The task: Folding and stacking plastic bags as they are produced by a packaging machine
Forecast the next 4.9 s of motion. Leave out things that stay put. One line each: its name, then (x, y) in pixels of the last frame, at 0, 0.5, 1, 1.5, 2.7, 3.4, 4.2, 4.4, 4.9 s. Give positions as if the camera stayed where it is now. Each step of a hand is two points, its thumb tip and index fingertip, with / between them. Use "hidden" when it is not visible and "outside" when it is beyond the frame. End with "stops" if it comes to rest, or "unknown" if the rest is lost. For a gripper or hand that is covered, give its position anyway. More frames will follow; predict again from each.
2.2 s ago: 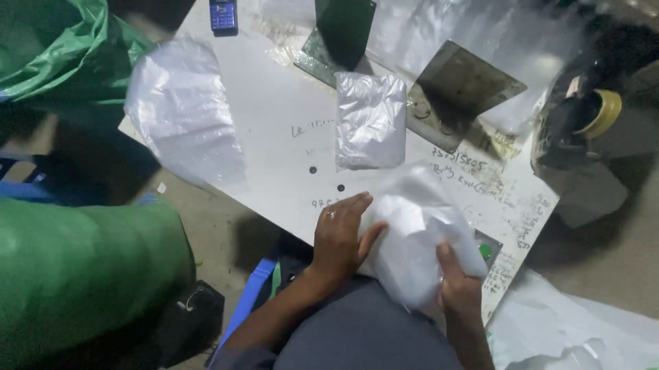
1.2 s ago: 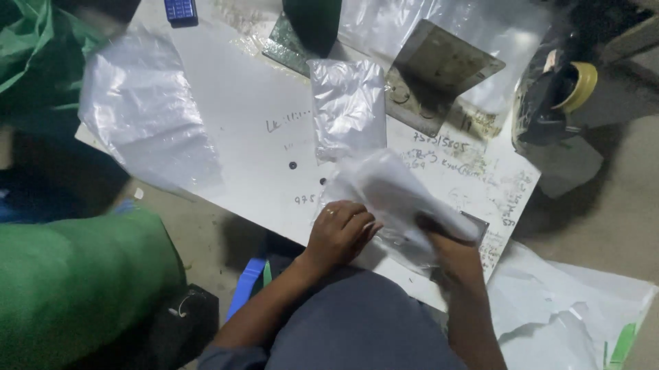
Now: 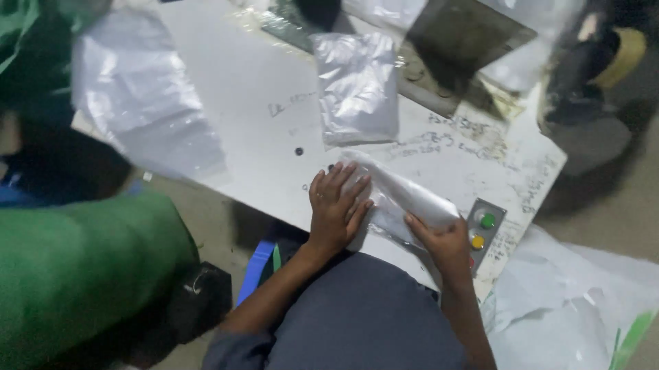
folded bundle of clear plastic bags: (402, 201) (399, 205) (405, 209) (383, 220) (414, 191) (427, 216) (421, 230) stops
single clear plastic bag: hidden (142, 104) (166, 109) (337, 211) (439, 200) hidden hidden hidden hidden
left hand: (373, 206)/(363, 174) (198, 159)/(191, 159) (238, 141)/(241, 139) (350, 185)/(349, 183) (477, 262)/(483, 252) (428, 196)/(436, 176) (426, 194)/(429, 186) (417, 197)/(415, 193) (422, 196)/(415, 185)
right hand: (405, 218)/(424, 207) (422, 240)/(434, 218) (428, 246)/(437, 226) (406, 235)/(406, 217) (471, 196)/(465, 185) (434, 211)/(456, 200) (424, 211)/(447, 186) (437, 210)/(445, 203) (439, 204)/(444, 191)

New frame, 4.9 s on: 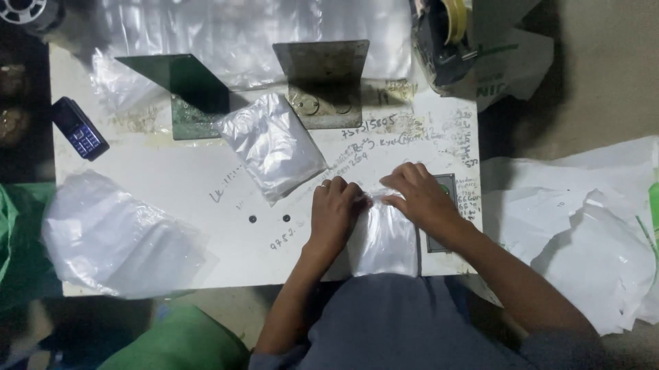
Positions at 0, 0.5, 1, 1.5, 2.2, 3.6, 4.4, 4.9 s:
folded bundle of clear plastic bags: (383, 234) (347, 215) (344, 221) (346, 203) (355, 218) (610, 259) hidden hidden
wrapped packet of plastic bags: (272, 146) (272, 146) (272, 146) (272, 146) (272, 146) (586, 274) hidden hidden
left hand: (367, 201)/(357, 194) (367, 253)/(354, 262) (373, 246)/(362, 255) (388, 228)/(380, 233) (306, 206)/(297, 198) (395, 199)/(390, 192) (387, 199)/(383, 192) (378, 218)/(375, 208)
right hand: (385, 200)/(385, 186) (496, 35)/(509, 36) (481, 80)/(488, 97) (397, 214)/(400, 231) (365, 219)/(371, 213) (602, 268)/(624, 269) (491, 196)/(490, 191) (370, 224)/(372, 233)

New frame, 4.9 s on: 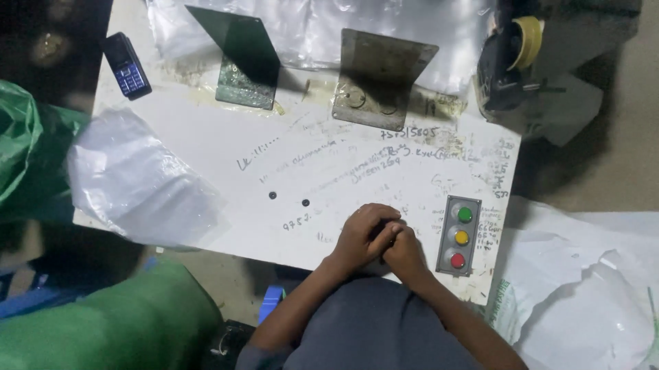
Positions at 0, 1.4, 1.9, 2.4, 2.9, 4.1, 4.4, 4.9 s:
stack of clear plastic bags: (412, 36) (412, 36) (398, 19) (570, 70) (436, 229) (421, 198) (376, 223) (421, 213)
stack of clear plastic bags: (216, 26) (216, 26) (208, 11) (266, 107) (315, 181) (314, 175) stops
left hand: (401, 226)/(400, 215) (205, 68)/(219, 76) outside/(213, 19) (241, 135)/(240, 129) (316, 179)/(256, 147) (386, 239)/(363, 207) (368, 230)/(370, 226) (200, 210)/(185, 218)
right hand: (385, 231)/(384, 240) (501, 104)/(487, 102) (421, 32)/(434, 44) (564, 113)/(583, 113) (538, 301)/(506, 285) (426, 237)/(432, 209) (410, 259)/(407, 207) (405, 231)/(413, 215)

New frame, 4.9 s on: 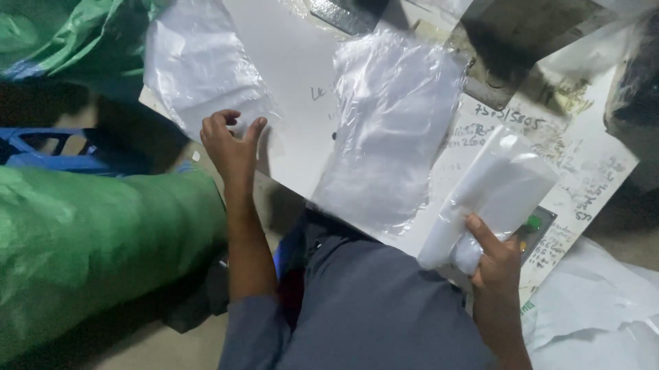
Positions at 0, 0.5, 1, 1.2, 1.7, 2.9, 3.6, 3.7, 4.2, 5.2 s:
stack of clear plastic bags: (492, 200) (479, 211) (466, 213) (438, 245) (413, 171) (505, 183) (505, 183) (505, 183) hidden hidden
stack of clear plastic bags: (389, 132) (389, 132) (389, 132) (389, 132) (389, 132) (415, 231) (420, 236) (416, 236) (446, 198) (431, 188)
single clear plastic bag: (204, 67) (225, 64) (378, 134) (399, 159) (434, 190) (521, 206) (521, 206) (521, 206) (521, 206) hidden
left hand: (260, 116)/(242, 119) (288, 110)/(288, 116) (401, 173)/(403, 178) (425, 205)/(421, 201) (506, 289)/(498, 276) (382, 270)/(387, 259) (391, 235)/(380, 204) (400, 206)/(384, 170) (430, 199)/(423, 182) (427, 201)/(432, 166)
right hand: (467, 213)/(480, 200) (454, 226)/(468, 223) (432, 217)/(453, 206) (411, 224)/(415, 222) (423, 265)/(432, 224) (439, 271)/(452, 259) (441, 264)/(428, 252) (434, 266)/(435, 255) (454, 222)/(470, 201) (434, 189)/(442, 165)

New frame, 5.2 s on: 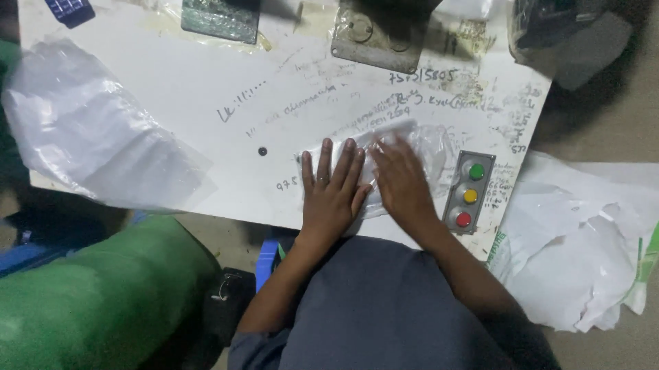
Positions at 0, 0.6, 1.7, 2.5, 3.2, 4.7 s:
stack of clear plastic bags: (371, 170) (372, 205) (367, 219) (408, 155) (409, 148) (385, 201)
single clear plastic bag: hidden (86, 143) (124, 149) (391, 149) (408, 143) hidden
left hand: (371, 185)/(363, 150) (348, 215)/(319, 170) (258, 173)/(244, 172) (413, 194)/(417, 184) (406, 164)/(419, 135) (373, 171)/(369, 163)
right hand: (373, 172)/(370, 147) (389, 219)/(401, 179) (397, 239)/(402, 201) (415, 196)/(428, 175) (430, 152)/(442, 120) (386, 172)/(390, 158)

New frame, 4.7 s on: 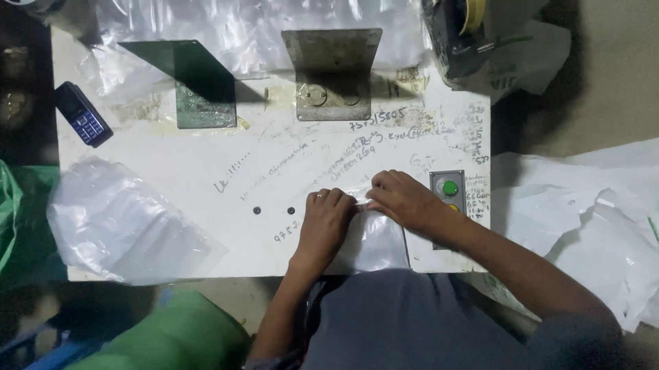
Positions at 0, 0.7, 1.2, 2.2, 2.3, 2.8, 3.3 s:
stack of clear plastic bags: (369, 234) (354, 228) (334, 210) (372, 222) (370, 227) (354, 214) (272, 142)
left hand: (357, 210)/(353, 204) (346, 235)/(333, 235) (352, 236)/(350, 244) (359, 206)/(344, 186) (357, 210)/(347, 189) (331, 201)/(323, 173) (238, 131)/(230, 111)
right hand: (369, 209)/(370, 196) (447, 109)/(451, 102) (493, 58)/(507, 84) (373, 205)/(393, 217) (370, 209)/(390, 220) (389, 219)/(395, 216) (432, 251)/(451, 232)

